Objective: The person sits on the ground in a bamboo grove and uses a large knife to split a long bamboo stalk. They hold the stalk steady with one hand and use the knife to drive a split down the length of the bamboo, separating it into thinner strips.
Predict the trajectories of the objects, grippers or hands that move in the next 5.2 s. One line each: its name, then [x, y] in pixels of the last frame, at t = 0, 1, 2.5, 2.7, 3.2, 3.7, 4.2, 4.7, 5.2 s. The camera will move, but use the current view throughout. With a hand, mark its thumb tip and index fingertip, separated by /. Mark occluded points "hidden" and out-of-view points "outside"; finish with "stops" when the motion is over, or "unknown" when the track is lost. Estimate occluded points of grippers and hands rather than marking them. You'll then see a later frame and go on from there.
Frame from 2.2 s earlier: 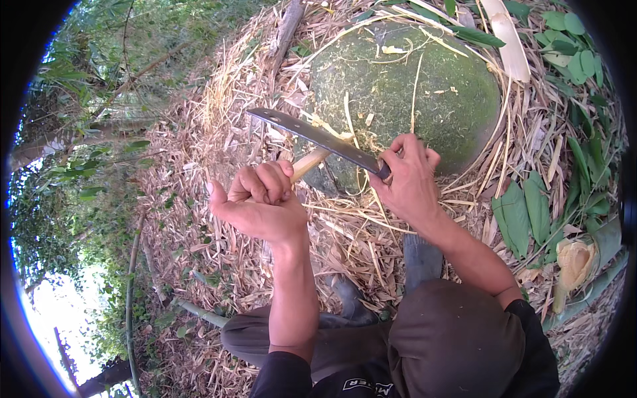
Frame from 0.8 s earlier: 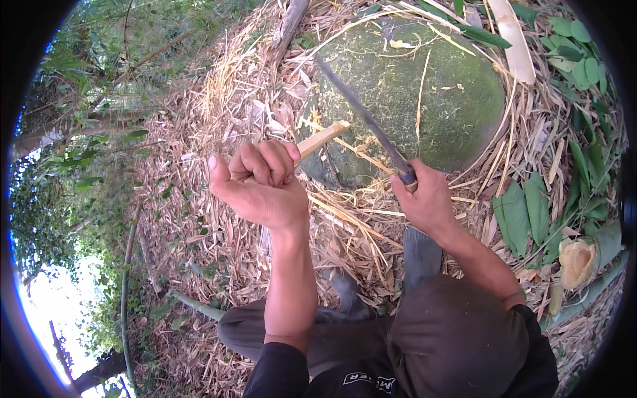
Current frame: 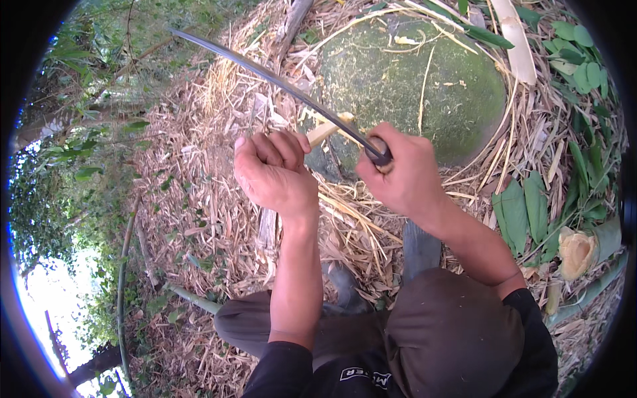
machete with holes in the blade: [304, 98] [292, 123] [340, 118] [357, 114] [333, 131] [325, 136] [314, 157] [339, 135] [346, 127]
short split bamboo piece: [315, 137] [317, 144] [314, 134] [313, 132] [302, 143] [306, 152] [323, 137] [310, 153] [326, 152]
left hand: [239, 139]/[267, 165] [245, 151]/[267, 173] [239, 134]/[265, 163] [235, 139]/[261, 168] [222, 163]/[241, 171] [233, 180]/[252, 187] [240, 181]/[259, 193] [238, 178]/[251, 184] [274, 183]/[291, 208]
right hand: [364, 158]/[373, 146] [355, 169]/[367, 151] [385, 171]/[392, 156] [390, 164]/[396, 150] [379, 175]/[387, 165] [376, 179]/[382, 167] [374, 183]/[379, 168] [386, 170]/[392, 158] [392, 168]/[399, 157]

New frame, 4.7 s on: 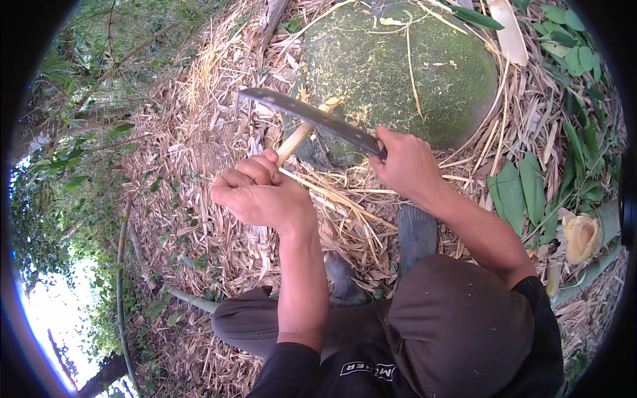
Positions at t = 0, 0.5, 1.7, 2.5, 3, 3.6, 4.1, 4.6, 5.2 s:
machete with holes in the blade: [323, 121] [331, 112] [317, 104] [299, 123] [331, 100] [342, 100] [357, 97] [358, 96] [310, 198]
short split bamboo piece: [294, 141] [309, 138] [307, 133] [304, 139] [303, 140] [320, 135] [336, 149] [332, 157] [329, 154]
left hand: [220, 173]/[234, 179] [256, 176]/[277, 201] [267, 168]/[277, 201] [249, 171]/[266, 200] [235, 170]/[253, 197] [320, 185]/[311, 208] [356, 178]/[339, 172] [337, 193]/[333, 184] [334, 193]/[332, 189]
right hand: [375, 154]/[381, 141] [381, 152]/[388, 141] [373, 147]/[380, 135] [359, 154]/[367, 142] [373, 136]/[382, 129] [384, 139]/[392, 130] [385, 143]/[393, 139] [382, 144]/[393, 145] [362, 179]/[374, 172]

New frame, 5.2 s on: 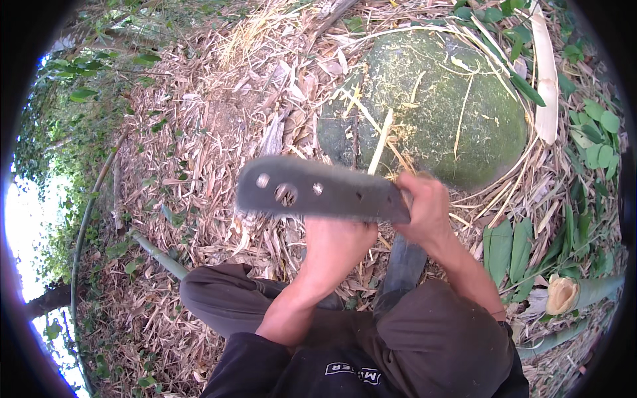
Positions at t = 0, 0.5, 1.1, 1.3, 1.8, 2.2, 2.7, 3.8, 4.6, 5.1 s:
machete with holes in the blade: [333, 193] [359, 153] [391, 142] [390, 147] [367, 152] [375, 138] [383, 142] [373, 193] [390, 146] [397, 135]
short split bamboo piece: [376, 159] [368, 172] [377, 176] [372, 176] [373, 171] [366, 171] [371, 169] [396, 170] [389, 177] [389, 181]
left hand: [368, 197]/[366, 192] [359, 190]/[356, 193] [368, 206]/[363, 212] [365, 201]/[361, 208] [366, 195]/[358, 204] [358, 192]/[351, 200] [366, 190]/[355, 200] [384, 208]/[375, 208] [382, 205]/[372, 210] [382, 200]/[376, 208]
right hand: [389, 193]/[401, 190] [400, 187]/[408, 185] [406, 177]/[413, 179] [401, 188]/[407, 187] [404, 189]/[409, 189] [409, 179]/[418, 177] [409, 194]/[418, 185] [407, 214]/[415, 210] [413, 195]/[419, 197] [418, 186]/[424, 189]

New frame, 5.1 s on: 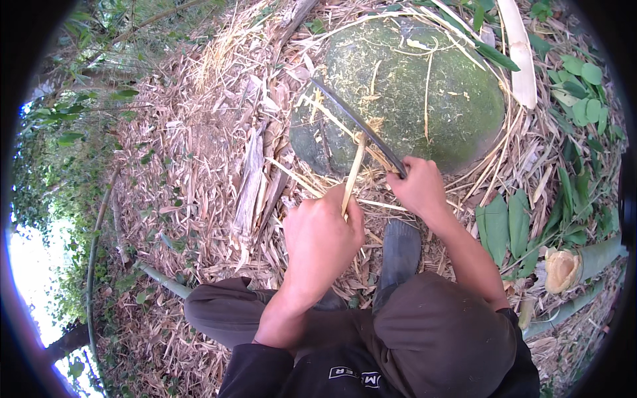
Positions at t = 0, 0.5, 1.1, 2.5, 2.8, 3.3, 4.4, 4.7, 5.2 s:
machete with holes in the blade: [363, 127] [370, 123] [356, 127] [366, 125] [365, 125] [315, 183] [374, 121] [372, 121] [443, 103]
short split bamboo piece: [352, 176] [348, 169] [292, 140] [322, 166] [326, 173] [328, 162] [312, 146] [288, 113] [386, 57]
left hand: [348, 197]/[344, 205] [332, 198]/[334, 185] [275, 149]/[274, 140] [308, 187]/[336, 167] [314, 184]/[342, 166] [320, 186]/[326, 180] [287, 192]/[295, 143] [281, 131]/[279, 106] [358, 37]/[368, 45]
right hand: [393, 174]/[401, 176] [386, 165]/[396, 163] [378, 168]/[386, 170] [389, 169]/[399, 169] [388, 168]/[398, 168] [370, 194]/[377, 183] [384, 162]/[385, 168] [386, 172]/[384, 169] [437, 164]/[435, 159]

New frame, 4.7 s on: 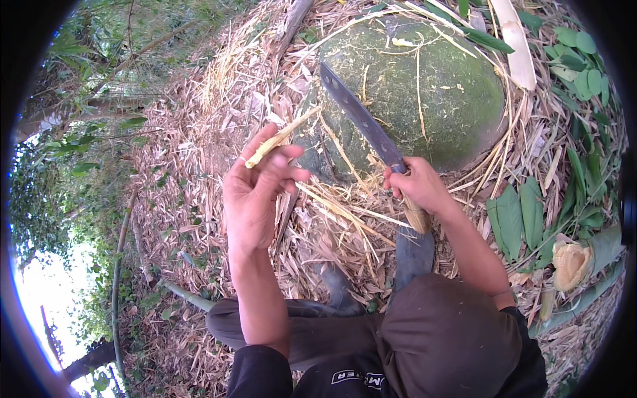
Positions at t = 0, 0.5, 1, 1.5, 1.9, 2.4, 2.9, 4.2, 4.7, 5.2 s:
machete with holes in the blade: [370, 129] [438, 101] [446, 106] [389, 125] [479, 120] [460, 119] [458, 119] [492, 102] [560, 101] [555, 103]
short split bamboo piece: [281, 136] [364, 68] [271, 153] [287, 150] [340, 202] [285, 191] [310, 201] [408, 66] [395, 62] [399, 47]
left hand: [274, 155]/[272, 130] [332, 53]/[346, 58] [259, 95]/[268, 116] [306, 154]/[310, 154] [347, 207]/[364, 187] [287, 189]/[291, 188] [311, 204]/[314, 197] [411, 27]/[398, 73] [398, 24]/[396, 64] [423, 34]/[417, 74]
right hand: [389, 178]/[388, 176] [440, 164]/[438, 159] [444, 163]/[450, 161] [410, 189]/[410, 181] [463, 175]/[462, 169] [455, 178]/[454, 172] [458, 178]/[457, 172] [472, 150]/[469, 140] [491, 128]/[492, 116] [487, 135]/[483, 135]

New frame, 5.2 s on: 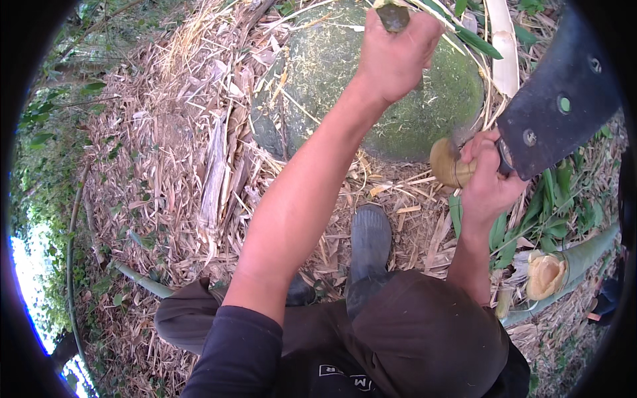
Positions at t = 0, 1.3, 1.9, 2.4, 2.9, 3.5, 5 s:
machete with holes in the blade: [547, 117] [443, 89] [543, 115] [518, 113] [440, 104] [446, 108] [430, 132]
short split bamboo piece: [396, 24] [393, 48] [393, 46] [395, 57] [399, 62] [403, 69] [391, 62]
left hand: [427, 17]/[410, 56] [422, 27]/[399, 59] [419, 28]/[400, 64] [420, 47]/[408, 78] [418, 48]/[398, 77] [427, 57]/[407, 86] [378, 17]/[392, 51]
right hand: [470, 133]/[465, 133] [430, 136]/[431, 141] [460, 132]/[456, 135] [444, 151]/[440, 154] [427, 156]/[428, 157] [425, 171]/[428, 171] [416, 183]/[419, 189]

